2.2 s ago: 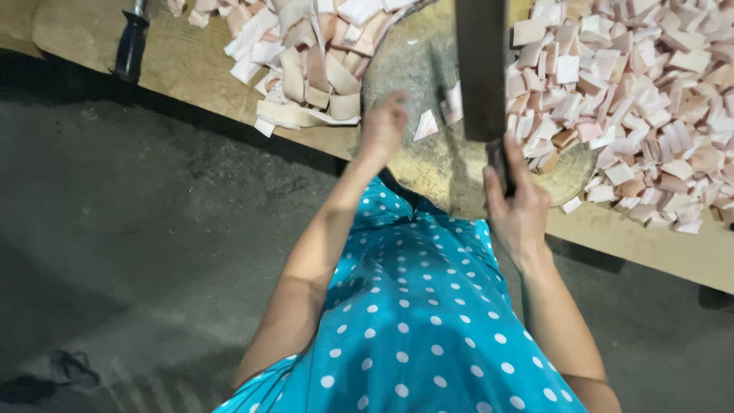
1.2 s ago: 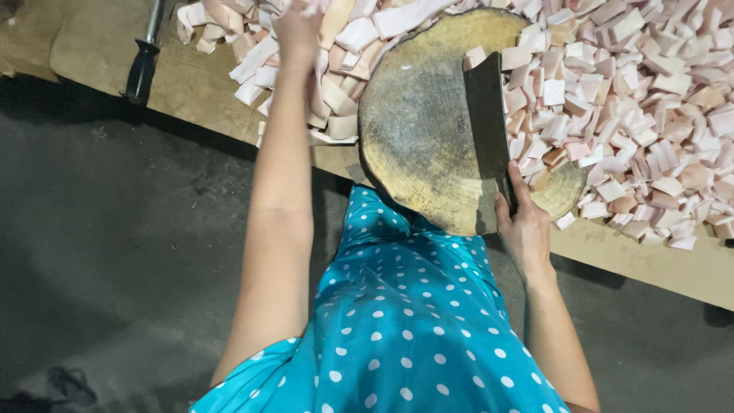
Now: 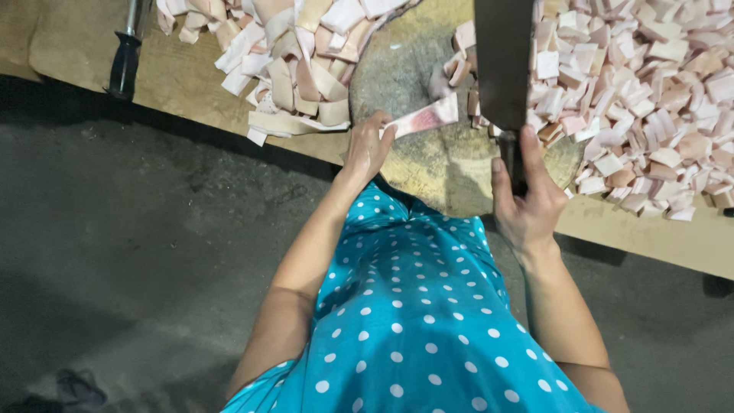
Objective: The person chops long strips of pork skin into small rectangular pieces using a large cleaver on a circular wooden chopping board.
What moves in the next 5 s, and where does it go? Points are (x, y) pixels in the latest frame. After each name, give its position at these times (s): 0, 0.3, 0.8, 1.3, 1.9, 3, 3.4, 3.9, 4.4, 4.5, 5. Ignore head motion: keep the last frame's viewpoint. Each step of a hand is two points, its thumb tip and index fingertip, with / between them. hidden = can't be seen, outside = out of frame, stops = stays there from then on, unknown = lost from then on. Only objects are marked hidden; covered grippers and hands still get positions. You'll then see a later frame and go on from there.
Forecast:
large cleaver: (503, 71) (449, 99) (554, 71) (499, 82) (442, 95) (430, 93) (499, 74) (492, 73) (443, 91) (417, 108) (482, 97)
pork skin strip with red patch: (422, 118) (416, 128) (425, 122) (434, 123) (404, 130) (415, 124) (424, 119) (432, 106) hidden hidden hidden
left hand: (393, 127)/(389, 123) (393, 132)/(389, 126) (399, 133)/(393, 128) (402, 135)/(397, 129) (381, 140)/(376, 130) (404, 125)/(398, 119) (406, 118)/(405, 112) (429, 108)/(436, 89) (344, 15)/outside (349, 17)/(328, 1) outside
right hand: (497, 165)/(525, 132) (470, 164)/(482, 128) (525, 161)/(562, 127) (510, 159)/(535, 123) (464, 169)/(474, 132) (452, 171)/(461, 135) (487, 167)/(513, 137) (500, 157)/(523, 120) (468, 178)/(483, 144) (452, 184)/(460, 150) (498, 173)/(514, 135)

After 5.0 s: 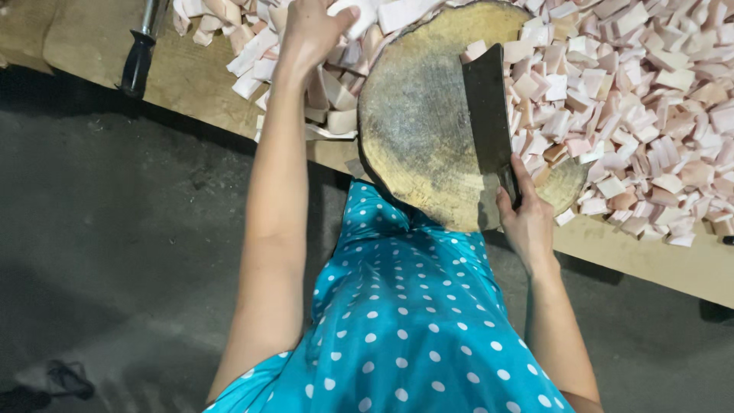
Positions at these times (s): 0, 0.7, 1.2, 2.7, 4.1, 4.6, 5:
large cleaver: (489, 115) (490, 119) (489, 118) (488, 117) (521, 70) (482, 83) (446, 101)
long pale pork skin strip: (354, 17) (422, 95) (421, 84) (433, 81) (426, 118) (424, 124) (424, 128)
left hand: (356, 12)/outside (385, 110)/(393, 95) (378, 120)/(367, 87) (403, 104)/(402, 104) (401, 123)/(397, 119) (407, 126)/(402, 124) (413, 124)/(407, 123)
right hand: (501, 190)/(518, 154) (499, 190)/(519, 151) (496, 190)/(518, 150) (496, 189)/(518, 148) (510, 153)/(536, 117) (490, 170)/(506, 133) (462, 175)/(472, 139)

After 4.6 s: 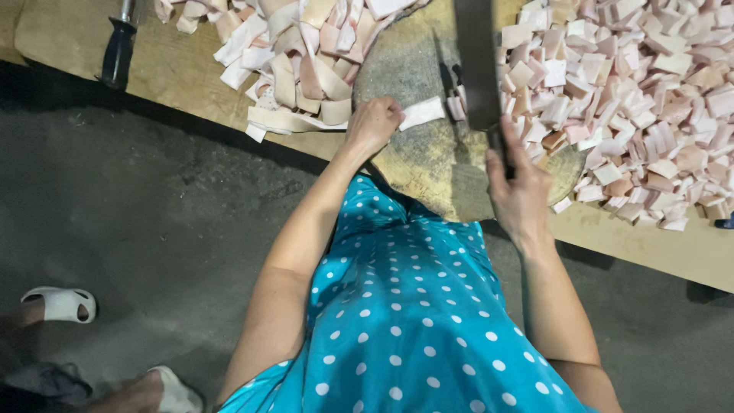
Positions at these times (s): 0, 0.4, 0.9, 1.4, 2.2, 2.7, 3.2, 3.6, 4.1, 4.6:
large cleaver: (478, 69) (441, 88) (420, 88) (527, 69) (426, 120) (493, 88) (447, 86) (518, 65) (480, 69) (447, 92)
short white pork skin strip: hidden hidden hidden hidden (361, 38) (435, 110) (420, 114) (429, 113) (428, 113) (424, 119)
left hand: (403, 116)/(397, 114) (408, 114)/(402, 113) (405, 115)/(401, 115) (423, 55)/(424, 50) (358, 48)/(346, 29) (405, 113)/(398, 102) (394, 118)/(389, 110) (408, 113)/(406, 108) (411, 112)/(410, 106) (416, 117)/(411, 108)
right hand: (488, 158)/(504, 120) (459, 164)/(469, 127) (443, 163)/(453, 127) (514, 156)/(543, 124) (458, 196)/(468, 163) (506, 164)/(522, 132) (468, 162)/(481, 130) (504, 157)/(532, 126) (484, 162)/(503, 128) (464, 165)/(478, 130)

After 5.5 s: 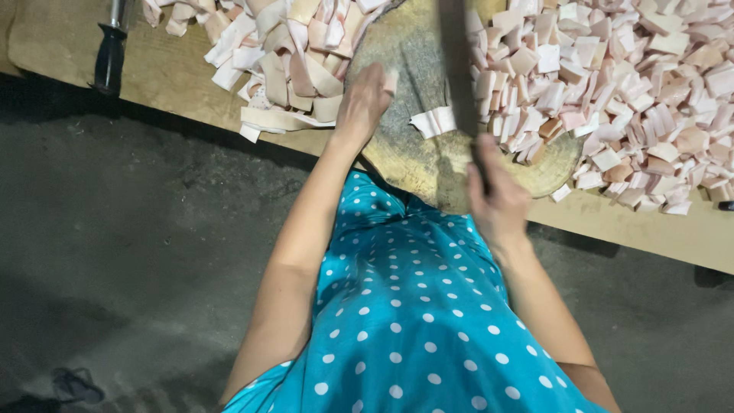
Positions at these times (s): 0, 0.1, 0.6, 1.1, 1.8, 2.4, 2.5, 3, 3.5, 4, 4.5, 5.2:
large cleaver: (458, 75) (433, 91) (567, 71) (629, 120) outside (547, 158) (548, 144) outside (583, 89) (548, 99) (594, 106) (620, 80)
wide white pork skin strip: hidden hidden hidden outside outside outside outside outside outside outside (458, 25) (477, 120)
left hand: (384, 91)/(380, 77) (382, 95)/(378, 85) (439, 122)/(433, 92) (522, 148)/(552, 84) (663, 33)/(690, 27) (506, 79)/outside (505, 74)/outside outside outside outside (476, 19)/(468, 15) (447, 118)/(437, 111)
right hand: (474, 165)/(492, 138) (459, 168)/(468, 135) (537, 165)/(573, 131) (574, 197)/(617, 172) (706, 170)/outside (567, 248)/(587, 215) (570, 234)/(586, 199) outside (583, 191)/(610, 156) (541, 190)/(576, 140) (569, 184)/(608, 145) (578, 170)/(625, 141)

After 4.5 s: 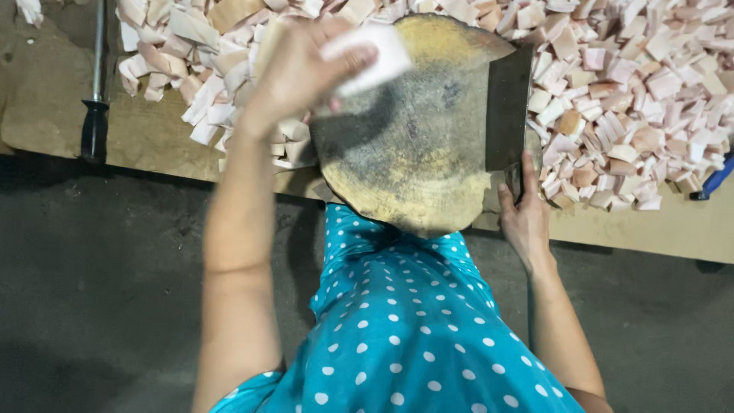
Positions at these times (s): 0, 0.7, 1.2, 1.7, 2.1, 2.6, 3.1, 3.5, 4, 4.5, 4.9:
large cleaver: (509, 115) (511, 92) (517, 89) (511, 89) (467, 96) (454, 98) (451, 102) (508, 84) (492, 89) (472, 88) (442, 98)
wide white pork skin strip: (367, 60) (422, 137) (423, 135) (427, 133) (425, 131) (424, 135) (425, 138) (430, 135) (429, 134) (433, 132) (426, 136)
left hand: (368, 56)/(368, 51) (390, 138)/(383, 133) (397, 137)/(392, 129) (407, 135)/(402, 126) (413, 134)/(406, 126) (420, 131)/(411, 125) (421, 130)/(407, 126) (414, 133)/(406, 129) (419, 132)/(413, 127) (421, 126)/(421, 125) (421, 134)/(418, 122)
right hand: (501, 187)/(528, 148) (496, 174)/(523, 144) (510, 170)/(535, 137) (509, 162)/(533, 128) (481, 171)/(494, 137) (468, 173)/(481, 139) (464, 173)/(477, 138) (500, 174)/(529, 141) (494, 169)/(521, 137) (484, 170)/(503, 136) (461, 167)/(474, 132)

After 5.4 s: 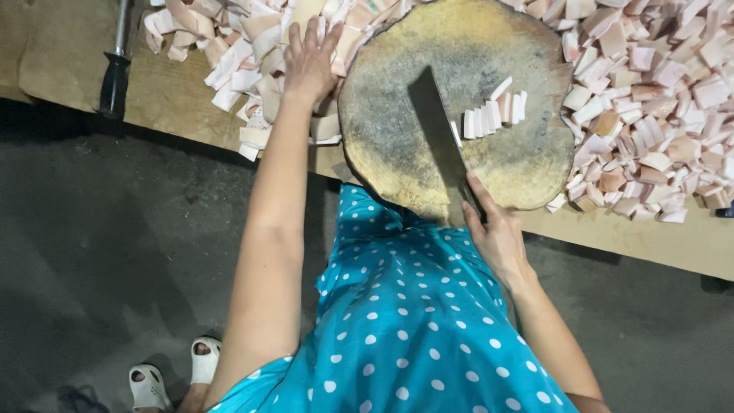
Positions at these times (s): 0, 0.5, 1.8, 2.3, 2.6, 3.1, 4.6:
large cleaver: (439, 132) (534, 107) (558, 83) (567, 85) (483, 90) (470, 110) (500, 99)
twisted pink pork skin strip: hidden (336, 28) (427, 118) (420, 116) (410, 114) (399, 113) (478, 132)
left hand: (332, 72)/(337, 19) (330, 2)/outside (447, 124)/(463, 114) (455, 137)/(458, 111) (445, 130)/(452, 122) (379, 95)/(364, 70) (459, 142)/(455, 135)
right hand: (470, 207)/(478, 175) (533, 183)/(558, 150) (541, 164)/(571, 136) (551, 169)/(588, 140) (497, 168)/(510, 133) (488, 194)/(503, 161) (506, 190)/(521, 157)

